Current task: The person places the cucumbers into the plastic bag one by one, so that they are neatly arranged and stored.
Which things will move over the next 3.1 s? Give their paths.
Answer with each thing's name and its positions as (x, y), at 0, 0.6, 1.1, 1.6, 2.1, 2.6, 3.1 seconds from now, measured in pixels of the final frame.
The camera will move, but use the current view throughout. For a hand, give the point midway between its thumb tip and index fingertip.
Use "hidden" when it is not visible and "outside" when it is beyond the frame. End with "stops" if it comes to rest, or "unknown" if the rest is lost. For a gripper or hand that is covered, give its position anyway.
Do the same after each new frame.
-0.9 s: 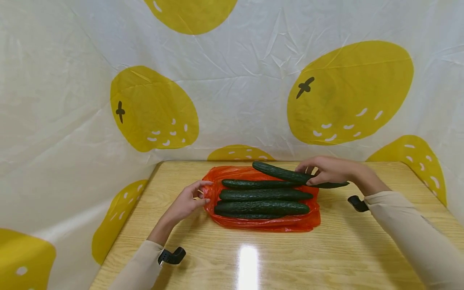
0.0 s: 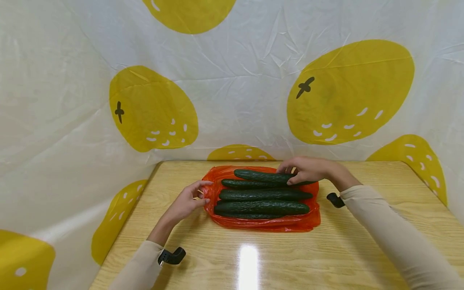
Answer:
long dark green cucumber: (277, 178) (267, 181) (263, 183) stops
right hand: (286, 179) (276, 181) (271, 183) (269, 185) (269, 184) (269, 184) (278, 182)

